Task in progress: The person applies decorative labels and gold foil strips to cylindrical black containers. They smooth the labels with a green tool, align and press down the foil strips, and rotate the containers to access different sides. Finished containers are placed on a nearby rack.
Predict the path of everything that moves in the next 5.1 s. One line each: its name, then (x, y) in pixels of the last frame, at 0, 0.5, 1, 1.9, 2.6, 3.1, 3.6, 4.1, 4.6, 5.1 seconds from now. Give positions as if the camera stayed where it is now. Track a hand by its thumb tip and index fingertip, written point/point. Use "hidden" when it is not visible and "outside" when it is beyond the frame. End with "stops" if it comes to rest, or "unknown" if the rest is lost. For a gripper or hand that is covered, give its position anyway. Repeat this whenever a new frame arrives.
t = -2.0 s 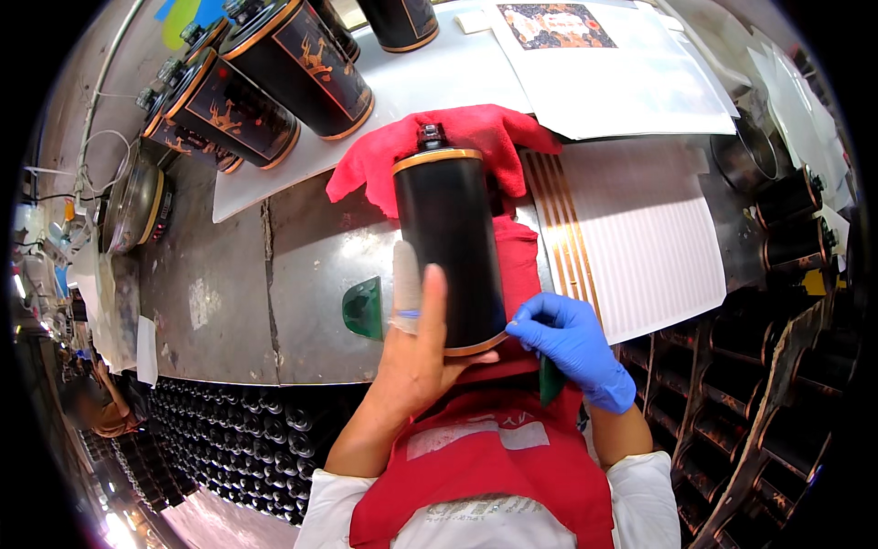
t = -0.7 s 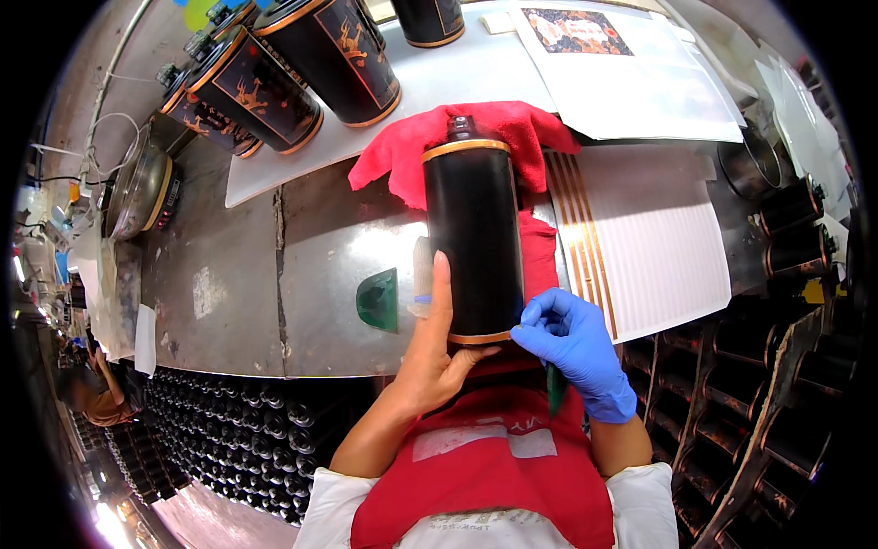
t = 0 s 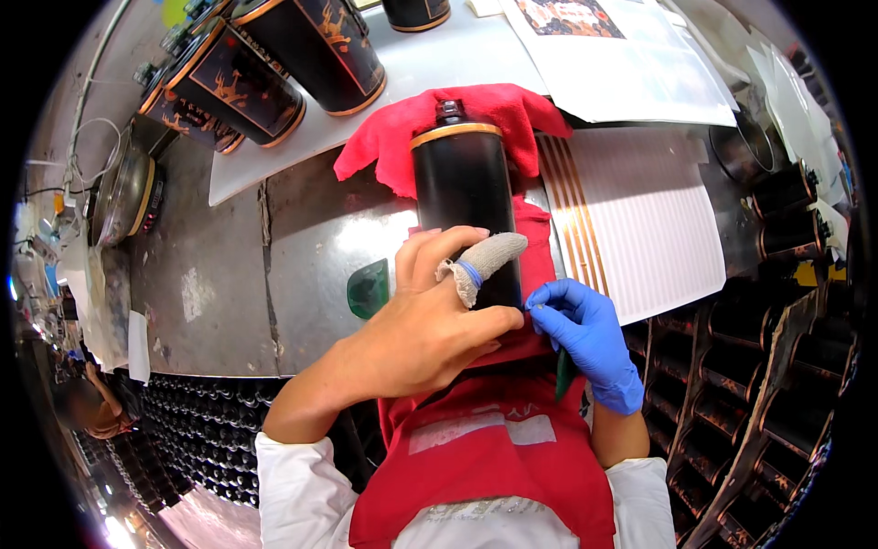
black bottle with gold bands: (465, 206) (464, 208) (476, 224) (477, 224) (476, 226) (478, 224) (477, 223) (475, 224) (455, 229) (473, 223)
gold foil strip: (483, 329) (487, 329) (488, 328) (512, 327) (500, 329) (509, 327) (508, 326) (501, 325) (479, 331) (503, 324)
large green scraper: (564, 372) (543, 380) (542, 397) (570, 391) (570, 391) (572, 386) (573, 386) (563, 371) (559, 368) (590, 303)
left hand: (483, 348)/(514, 325) (486, 348)/(509, 302) (469, 322)/(451, 256) (483, 332)/(457, 245) (474, 322)/(442, 237) (477, 324)/(446, 242) (477, 322)/(440, 237) (480, 327)/(433, 233) (470, 333)/(415, 252) (481, 319)/(423, 233)
right hand: (533, 313)/(530, 302) (515, 320)/(521, 303) (521, 331)/(530, 325) (551, 319)/(554, 321) (540, 321)/(543, 319) (543, 318)/(546, 315) (544, 315)/(546, 316) (532, 309)/(534, 309) (524, 307)/(525, 299) (588, 248)/(562, 261)

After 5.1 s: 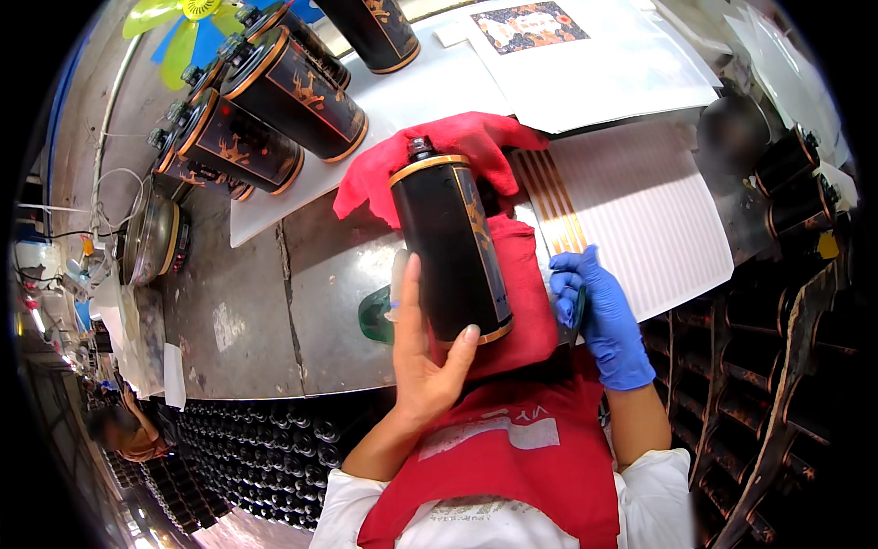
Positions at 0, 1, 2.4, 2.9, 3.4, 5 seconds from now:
black bottle with gold bands: (451, 247) (450, 236) (450, 242) (447, 237) (432, 256) (439, 257)
gold foil strip: (487, 336) (487, 312) (474, 322) (482, 327) (450, 347) (458, 348)
large green scraper: (579, 310) (576, 327) (587, 334) (539, 350) (531, 343) (537, 343)
left hand: (468, 333)/(408, 260) (477, 323)/(405, 252) (495, 348)/(413, 252) (491, 336)/(479, 251) (453, 346)/(390, 269) (457, 350)/(396, 272)
right hand: (571, 257)/(549, 272) (577, 317)/(575, 281) (579, 327)/(591, 290) (541, 344)/(553, 311) (530, 334)/(540, 306) (528, 338)/(541, 306)

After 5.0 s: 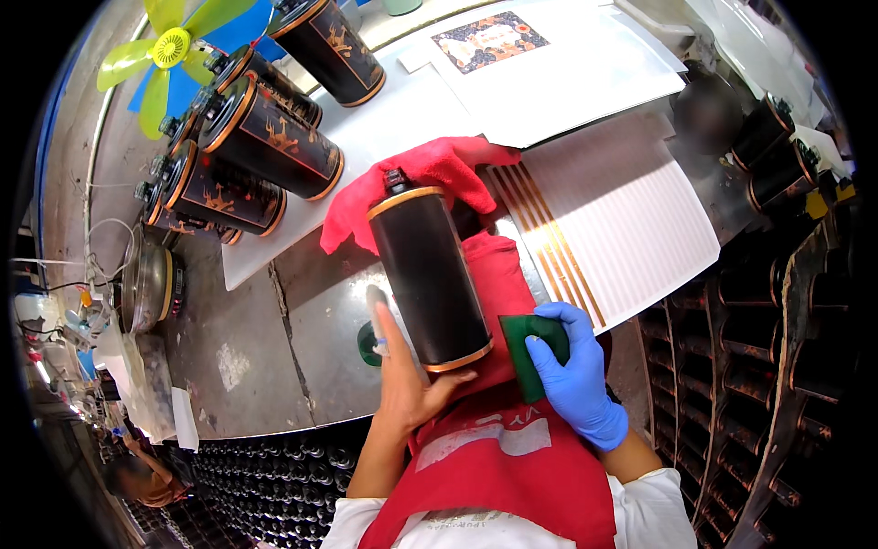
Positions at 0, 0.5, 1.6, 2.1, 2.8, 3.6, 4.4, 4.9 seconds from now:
black bottle with gold bands: (429, 277) (433, 273) (476, 268) (341, 71) (353, 82) stops
black bottle without gold bands: hidden hidden hidden hidden hidden (314, 506) (445, 276) (437, 270)
gold foil strip: (460, 362) (456, 361) (509, 341) (379, 169) (392, 149) stops
large green scraper: (532, 351) (514, 374) (498, 175) outside outside (634, 336) (549, 316) (575, 44)
left hand: (457, 366)/(388, 299) (464, 368)/(389, 323) (463, 352)/(423, 319) (395, 356)/(334, 341) (352, 444)/(335, 447) (301, 526)/(292, 524) (455, 304)/(408, 253) (447, 297)/(404, 250)
right hand: (522, 348)/(532, 315) (516, 361)/(521, 325) (414, 181)/(440, 172) outside outside (586, 276)/(578, 267) (498, 264)/(496, 231) (530, 39)/(532, 6)

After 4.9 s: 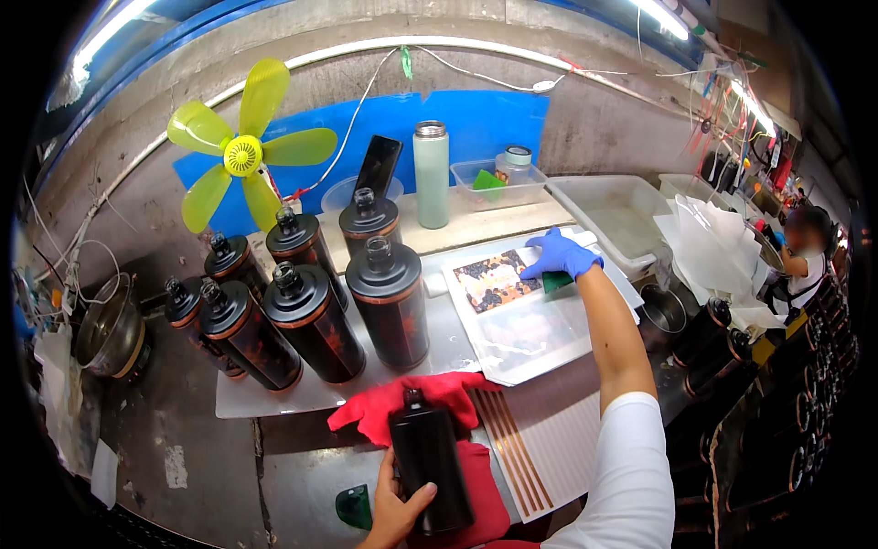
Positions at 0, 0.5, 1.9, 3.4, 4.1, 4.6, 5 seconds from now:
large green scraper: (556, 281) (544, 271) (639, 372) (479, 472) stops
ornate decorative label: (497, 280) (494, 256) (623, 335) (432, 477) stops
left hand: (436, 484)/(398, 442) (429, 484)/(396, 443) (446, 480)/(397, 433) (394, 435)/(394, 438) (387, 430)/(388, 432) (406, 431)/(396, 430) (396, 428)/(376, 414)
right hand: (522, 275)/(529, 241) (519, 235)/(526, 233) (650, 324)/(650, 318) (447, 425)/(452, 426) (449, 417)/(454, 418) (441, 426)/(448, 417) (453, 418)/(455, 409)

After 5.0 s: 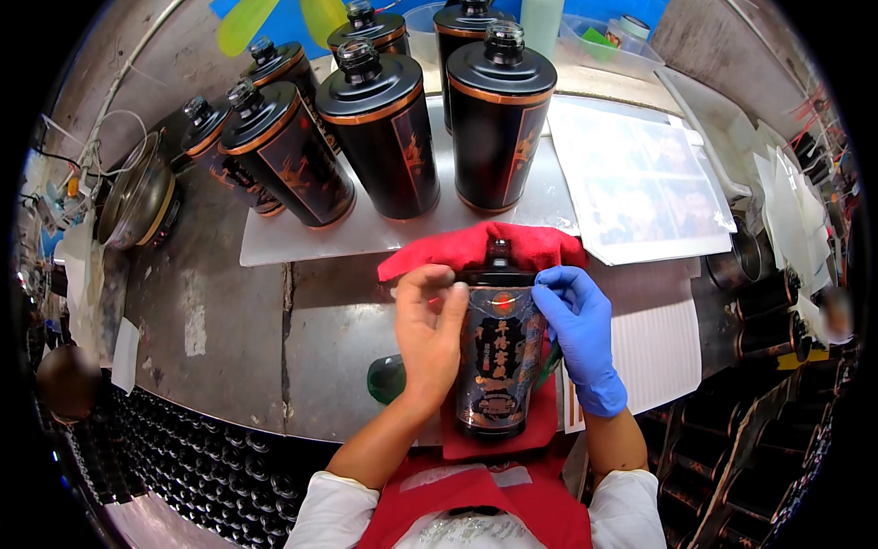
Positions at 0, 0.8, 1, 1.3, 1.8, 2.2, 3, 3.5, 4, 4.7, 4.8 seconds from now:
large green scraper: (549, 364) (558, 439) (555, 445) (565, 438) (551, 429) (548, 399) (546, 349) (547, 384) (538, 447) (537, 425) (543, 419)
ornate decorative label: (499, 355) (501, 354) (498, 354) (496, 354) (496, 351) (495, 355) (488, 346) (479, 349) (502, 358) stops
left hand: (467, 292)/(443, 269) (503, 372)/(490, 294) (477, 364)/(458, 294) (469, 364)/(454, 294) (480, 365)/(455, 296) (475, 367)/(442, 292) (478, 359)/(439, 279) (467, 361)/(430, 287) (470, 385)/(435, 295) (490, 350)/(455, 278) (492, 352)/(455, 276)
right hand: (538, 291)/(540, 280) (530, 386)/(532, 387) (528, 395)/(530, 394) (532, 391)/(533, 379) (518, 367)/(521, 325) (526, 321)/(512, 293) (526, 270)/(493, 283) (517, 324)/(490, 323) (503, 386)/(542, 306) (511, 363)/(539, 280) (521, 353)/(540, 279)

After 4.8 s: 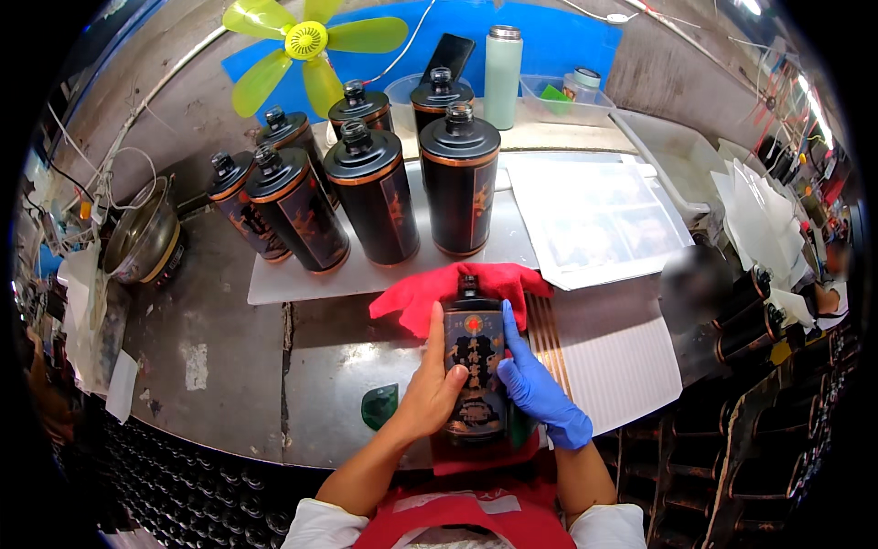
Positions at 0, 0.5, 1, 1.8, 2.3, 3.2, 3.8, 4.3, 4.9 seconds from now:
large green scraper: (520, 425) (521, 449) (509, 480) (546, 400) (460, 431) (544, 352) (531, 378) (524, 383) (500, 405)
small rounded green scraper: (379, 406) (379, 406) (379, 406) (377, 405) (362, 417) (407, 361) (415, 382) (429, 403) (393, 399)
left hand: (468, 368)/(434, 307) (463, 398)/(428, 332) (487, 449)/(436, 381) (406, 424)/(374, 389) (374, 418)/(355, 394) (415, 343)/(401, 339) (410, 363)/(396, 356) (425, 387)/(413, 377) (388, 390)/(381, 381)
right hand: (492, 365)/(507, 307) (492, 397)/(522, 330) (474, 446)/(516, 370) (540, 411)/(542, 380) (487, 439)/(464, 439) (543, 343)/(549, 321) (537, 362)/(540, 342) (526, 373)/(532, 350) (515, 417)/(521, 409)

